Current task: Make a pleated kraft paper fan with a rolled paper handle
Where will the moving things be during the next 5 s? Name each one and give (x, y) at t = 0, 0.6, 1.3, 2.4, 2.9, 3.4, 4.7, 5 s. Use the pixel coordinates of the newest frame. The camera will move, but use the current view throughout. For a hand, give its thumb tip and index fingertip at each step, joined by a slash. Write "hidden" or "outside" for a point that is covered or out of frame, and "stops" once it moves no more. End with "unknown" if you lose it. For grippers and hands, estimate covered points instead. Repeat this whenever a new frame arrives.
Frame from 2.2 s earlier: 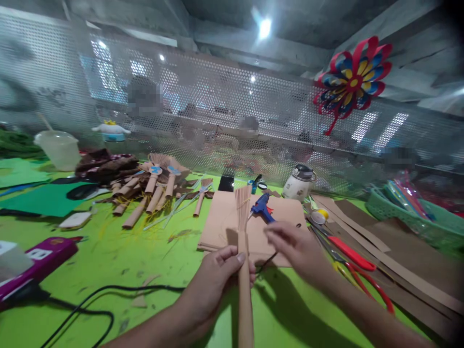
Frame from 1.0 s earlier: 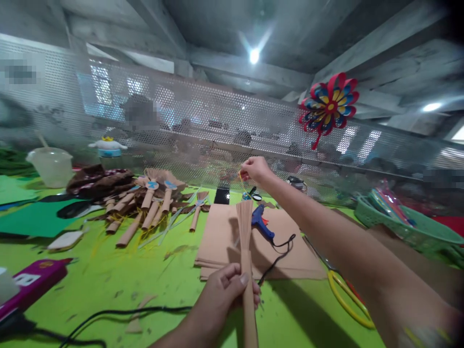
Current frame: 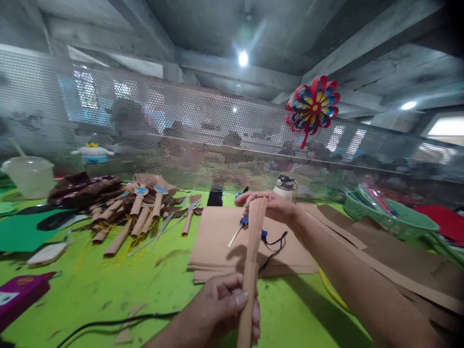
pleated kraft paper fan with handle: (251, 271) (233, 259) (236, 257) hidden (249, 267) (238, 268) (239, 267) (242, 267)
left hand: (250, 294)/(255, 300) (232, 282)/(243, 286) (233, 284)/(244, 287) unknown
right hand: (255, 209)/(247, 209) (262, 222)/(254, 220) (267, 256)/(258, 249) (286, 216)/(277, 211) (296, 197)/(293, 212) (264, 341)/(264, 346) (236, 264)/(239, 268) (235, 261)/(246, 273)

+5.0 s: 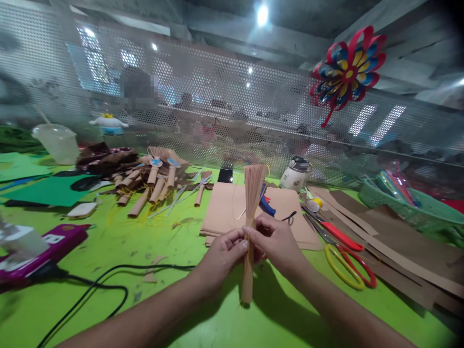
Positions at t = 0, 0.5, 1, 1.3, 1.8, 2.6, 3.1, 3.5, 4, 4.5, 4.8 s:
pleated kraft paper fan with handle: (250, 235) (251, 225) (257, 244) (253, 247) (246, 243) (240, 228) (244, 230) (236, 220) (241, 227) (240, 236) (242, 241)
left hand: (257, 242)/(262, 243) (242, 256)/(254, 250) (259, 251)/(265, 245) (254, 239)/(249, 228) (251, 244)/(243, 228) (245, 230)/(249, 232) (250, 229)/(253, 232) (245, 226)/(251, 229) (246, 226)/(250, 230) (244, 225)/(243, 229) (244, 226)/(244, 231)
right hand: (244, 229)/(254, 240) (252, 228)/(254, 236) (250, 231)/(260, 241) (241, 233)/(252, 240) (238, 231)/(245, 239) (255, 257)/(263, 265) (265, 263)/(251, 273) (254, 264)/(256, 275) (258, 268)/(256, 280) (257, 280)/(263, 302) (277, 243)/(276, 250)

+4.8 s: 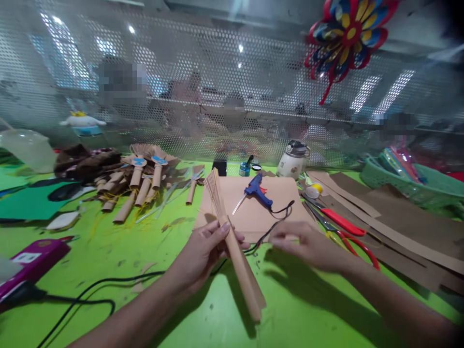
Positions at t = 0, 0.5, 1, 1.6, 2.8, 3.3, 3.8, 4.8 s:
pleated kraft paper fan with handle: (232, 244) (234, 247) (235, 248) (236, 259) (239, 258) stops
blue hot glue gun: (256, 189) (255, 187) (296, 200) (292, 234) (293, 244) (293, 244) (292, 244) (293, 250)
left hand: (234, 226)/(234, 232) (236, 229)/(239, 233) (237, 230)/(239, 232) (241, 240)/(244, 247) (245, 244)/(249, 252) (245, 244)/(249, 253) (246, 245)/(249, 253) (245, 240)/(249, 247)
right hand: (271, 241)/(271, 248) (251, 194)/(255, 189) (296, 208)/(286, 216) (293, 243)/(285, 252) (294, 256)/(289, 260) (295, 257)/(289, 260) (294, 257)/(290, 260) (298, 263)/(304, 271)

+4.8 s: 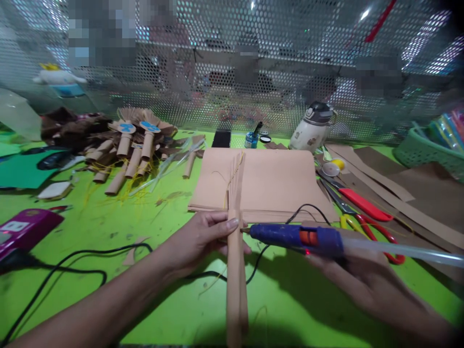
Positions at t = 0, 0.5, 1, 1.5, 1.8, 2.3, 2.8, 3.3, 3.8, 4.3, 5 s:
pleated kraft paper fan with handle: (236, 244) (233, 239) (233, 237) (231, 235) (231, 229) (228, 227) (227, 226) (226, 225) (225, 224) (224, 229) (221, 229)
blue hot glue gun: (303, 241) (306, 254) (307, 258) (311, 259) (312, 258) (316, 269) (315, 272) (314, 274) (317, 281) (312, 265) (320, 269)
left hand: (242, 224)/(247, 230) (238, 217)/(241, 221) (236, 214)/(240, 219) (235, 210)/(236, 218) (234, 208)/(236, 214) (231, 205)/(231, 213) (231, 206)/(233, 211) (229, 202)/(233, 207) (225, 201)/(230, 205) (224, 202)/(232, 207) (220, 200)/(229, 205)
right hand: (308, 257)/(313, 265) (313, 271)/(314, 278) (312, 271)/(306, 273) (320, 275)/(312, 267) (318, 273)/(316, 280) (318, 283)/(318, 287) unknown

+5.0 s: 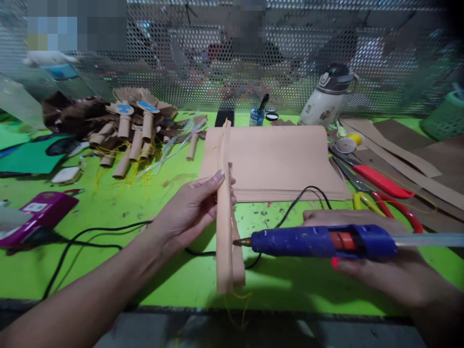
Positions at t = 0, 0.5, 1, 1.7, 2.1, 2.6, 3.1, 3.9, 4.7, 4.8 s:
blue hot glue gun: (332, 242) (338, 255) (325, 244) (330, 258) (330, 249) (308, 235) (308, 225) (317, 239) (307, 217) (309, 220)
right hand: (325, 267)/(316, 257) (327, 276)/(319, 268) (316, 264)/(312, 259) (326, 277)/(317, 270) (328, 269)/(315, 242) (312, 256)/(308, 255) (313, 245)/(307, 246) (328, 265)/(312, 259) (315, 232)/(304, 247) (317, 236)/(309, 251)

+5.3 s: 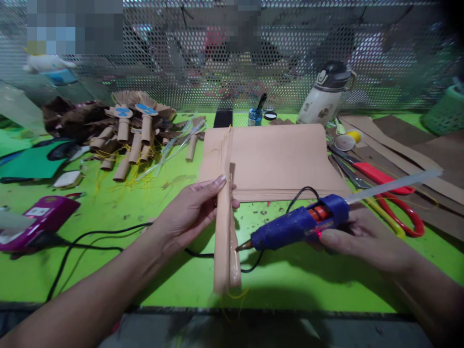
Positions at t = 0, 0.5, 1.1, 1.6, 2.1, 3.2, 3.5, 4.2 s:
pleated kraft paper fan with handle: (224, 210) (227, 213) (225, 211) (230, 221) (228, 214) (221, 205) (221, 202) (211, 185)
blue hot glue gun: (308, 221) (307, 213) (309, 229) (305, 206) (304, 221) (318, 234) (322, 239) (325, 176)
left hand: (227, 183)/(232, 187) (229, 187)/(234, 190) (226, 186)/(232, 187) (238, 190)/(239, 196) (235, 188)/(237, 194) (221, 180)/(229, 182) (219, 180)/(225, 181) (213, 170)/(215, 174)
right hand: (314, 238)/(307, 244) (311, 230)/(308, 236) (316, 248)/(302, 248) (305, 223)/(302, 226) (306, 239)/(309, 244) unknown

